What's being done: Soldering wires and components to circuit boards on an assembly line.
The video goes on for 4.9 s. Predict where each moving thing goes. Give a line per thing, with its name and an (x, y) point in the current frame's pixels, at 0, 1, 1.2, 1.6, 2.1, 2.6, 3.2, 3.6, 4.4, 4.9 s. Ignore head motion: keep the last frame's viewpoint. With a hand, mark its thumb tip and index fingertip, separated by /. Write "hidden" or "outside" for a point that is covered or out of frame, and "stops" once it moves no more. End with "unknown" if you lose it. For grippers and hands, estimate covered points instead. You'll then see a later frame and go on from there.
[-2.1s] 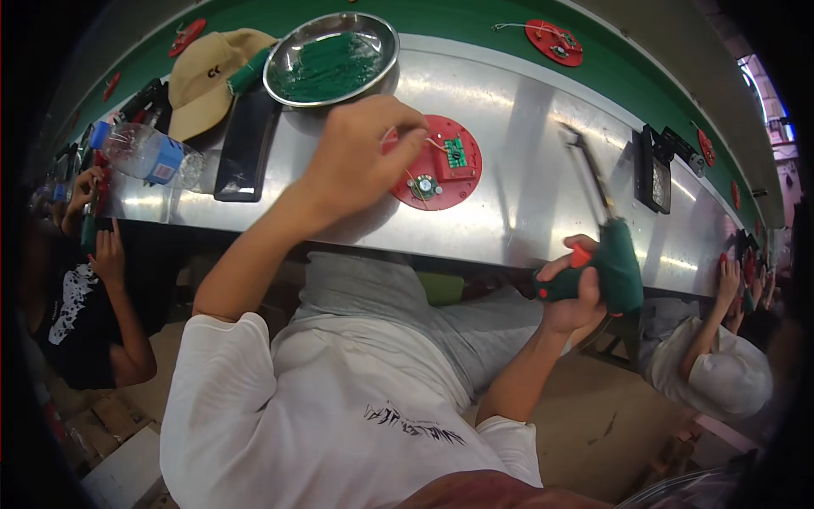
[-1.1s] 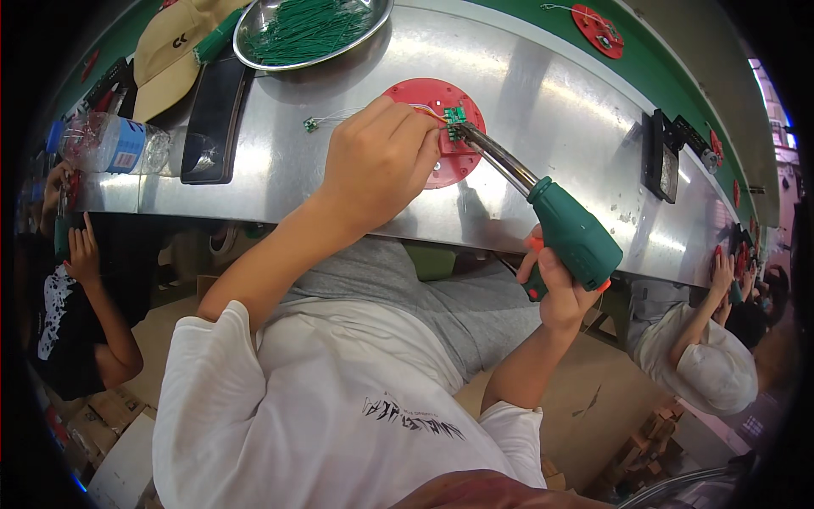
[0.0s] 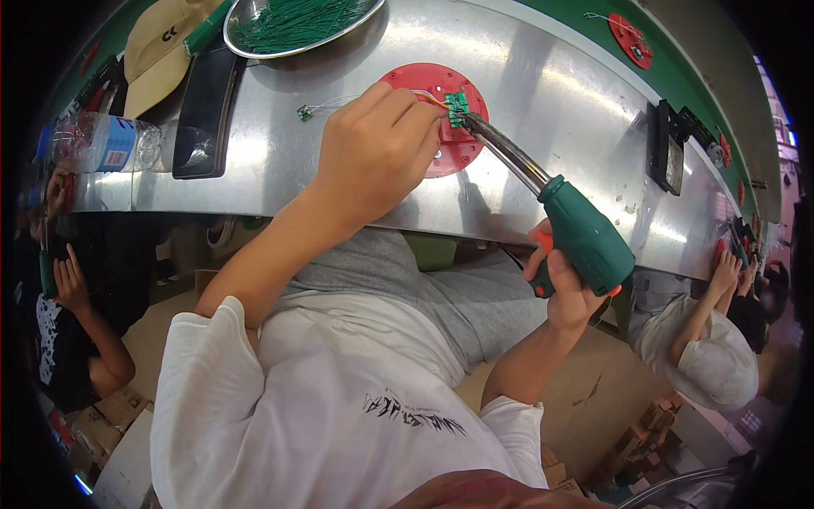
green soldering gun: (581, 229) (586, 224) (610, 236) (626, 207) (639, 220) (643, 240) (642, 235) (645, 234) (651, 229) (650, 225)
red disc with circuit board: (432, 120) (432, 120) (432, 120) (441, 115) (509, 132) (685, 35) stops
red disc with circuit board: hidden hidden hidden hidden outside outside outside (468, 53) (407, 113) (407, 113)
left hand: (431, 124)/(429, 121) (428, 130)/(433, 122) (426, 130)/(432, 119) (423, 124)/(432, 116) (420, 144)/(449, 91) outside outside (428, 29)/(449, 20) (323, 6)/(323, 2) outside
right hand: (550, 256)/(562, 206) (563, 250)/(566, 205) (585, 257)/(588, 204) (612, 214)/(587, 192) (630, 222)/(611, 194) (634, 235)/(617, 204) (632, 228)/(618, 200) (637, 230)/(618, 199) (641, 225)/(618, 194) (642, 222)/(617, 193)

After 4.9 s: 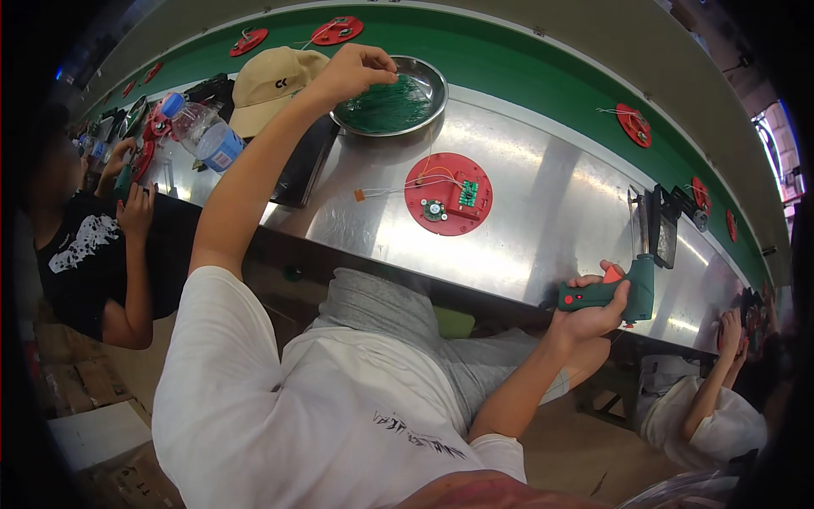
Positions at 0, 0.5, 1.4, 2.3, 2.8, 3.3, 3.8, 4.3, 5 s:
green soldering gun: (639, 286) (636, 281) (556, 277) (572, 286) (563, 286) (563, 282) (592, 280) (611, 261) (611, 304)
red disc with circuit board: (448, 193) (448, 193) (448, 193) (448, 193) (448, 193) (448, 193) (448, 193) (452, 192) (630, 123)
red disc with circuit board: (337, 31) (337, 31) hidden hidden hidden hidden hidden hidden (507, 57)
short green wire: (398, 75) (410, 85) (456, 196) hidden hidden hidden hidden hidden hidden
left hand: (393, 78)/(391, 76) (401, 88)/(406, 79) (447, 199)/(444, 194) (444, 199)/(445, 195) (444, 202)/(452, 192) (447, 200)/(453, 191) (442, 203)/(450, 195) (441, 204)/(447, 185) (515, 59)/(503, 48)
right hand: (631, 284)/(609, 263) (624, 282)/(605, 260) (530, 296)/(533, 271) (543, 303)/(557, 264) (535, 304)/(550, 265) (533, 301)/(541, 268) (569, 292)/(573, 257) (597, 266)/(577, 254) (597, 295)/(587, 278)

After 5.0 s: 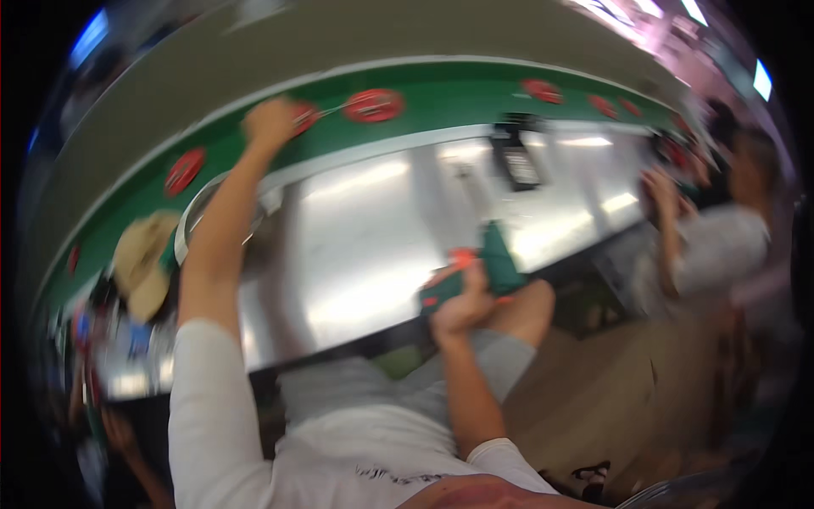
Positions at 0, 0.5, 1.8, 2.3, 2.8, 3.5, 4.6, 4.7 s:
green soldering gun: (497, 258) (477, 256) (506, 250) (503, 250) (465, 259) (446, 275) (455, 267) (451, 269)
red disc with circuit board: (294, 120) (285, 118) (316, 271) stops
short green wire: hidden hidden hidden (221, 203) (284, 247) (327, 263) hidden hidden
left hand: (303, 115)/(289, 113) (281, 109)/(274, 114) (224, 222)/(220, 221) (215, 204)/(215, 201) (275, 250)/(275, 244) (324, 274)/(316, 283) (309, 275)/(307, 254) (314, 278)/(316, 256)
right hand: (478, 262)/(461, 254) (460, 263)/(451, 252) (492, 256)/(463, 244) (489, 257)/(462, 245) (446, 278)/(440, 248) (434, 305)/(427, 275) (441, 296)/(435, 261) (438, 298)/(432, 262)

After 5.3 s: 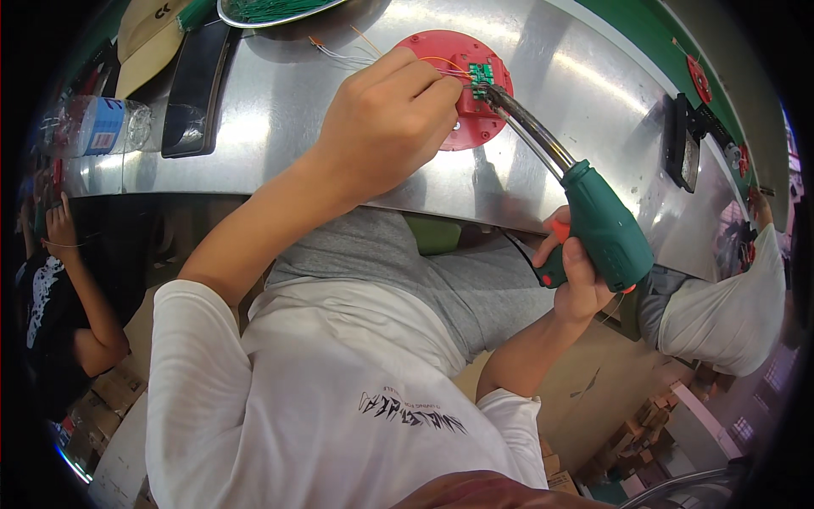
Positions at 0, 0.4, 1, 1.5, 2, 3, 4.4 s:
green soldering gun: (604, 221) (662, 233) (645, 217) (637, 190) (642, 181) (650, 188) (642, 190)
red disc with circuit board: (452, 90) (484, 74) (493, 86) (485, 93) (459, 82) (722, 94) (722, 94)
left hand: (443, 101)/(451, 94) (456, 92)/(467, 78) (419, 96)/(435, 79) (419, 80)/(432, 61) (414, 42)/(416, 32) unknown
right hand: (573, 241)/(582, 196) (617, 228)/(620, 194) (631, 210)/(623, 192) (627, 181)/(605, 172) (635, 173)/(607, 163) (647, 172)/(613, 160) (639, 184)/(603, 172)

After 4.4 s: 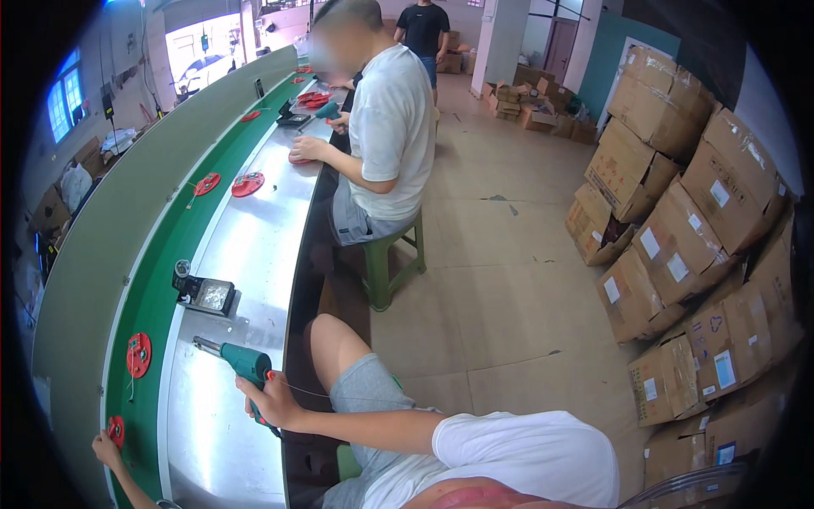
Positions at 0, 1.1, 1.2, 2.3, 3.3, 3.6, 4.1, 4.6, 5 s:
green soldering gun: (247, 363) (249, 361) (251, 359) (252, 360) (250, 372) (272, 325) (260, 337) stops
red disc with circuit board: (114, 431) (199, 453) (199, 453) (212, 461) (223, 485) (225, 470) (225, 481) stops
left hand: (101, 423)/(106, 433) (215, 313)/(182, 214) (175, 375)/(143, 293) (227, 476)/(220, 475) (219, 488)/(218, 490) (226, 469)/(222, 469) outside stops
right hand: (241, 376)/(250, 396) (241, 375)/(247, 386) (242, 375)/(247, 387) (243, 376)/(246, 391) (245, 381)/(251, 397) (268, 345)/(261, 357) (258, 349)/(251, 361) stops

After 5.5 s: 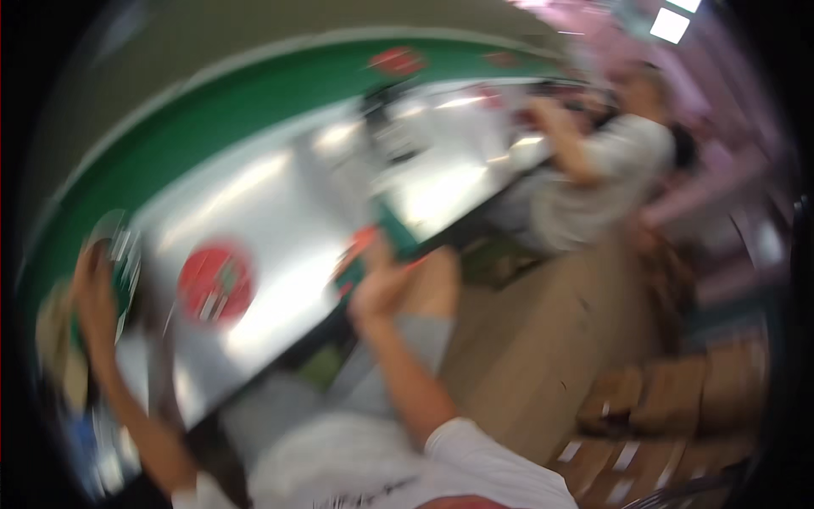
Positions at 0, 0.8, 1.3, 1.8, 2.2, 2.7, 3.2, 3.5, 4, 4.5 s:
green soldering gun: (392, 232) (387, 224) (361, 288) (356, 289) (356, 276) (373, 251) (373, 246) (378, 267) (363, 290) (364, 280)
left hand: (100, 251)/(102, 234) (141, 259)/(140, 251) (217, 280)/(213, 272) (225, 276)/(220, 274) (225, 276)/(220, 275) (225, 274)/(220, 273) (224, 274)/(219, 272) (197, 269)/(194, 256) (227, 285)/(227, 275) (227, 282)/(226, 273)
right hand: (394, 232)/(384, 236) (365, 239)/(352, 243) (347, 318)/(337, 284) (345, 320)/(335, 290) (351, 309)/(338, 275) (361, 277)/(347, 254) (363, 269)/(346, 255) (363, 295)/(351, 258) (352, 324)/(341, 285) (356, 316)/(341, 282)

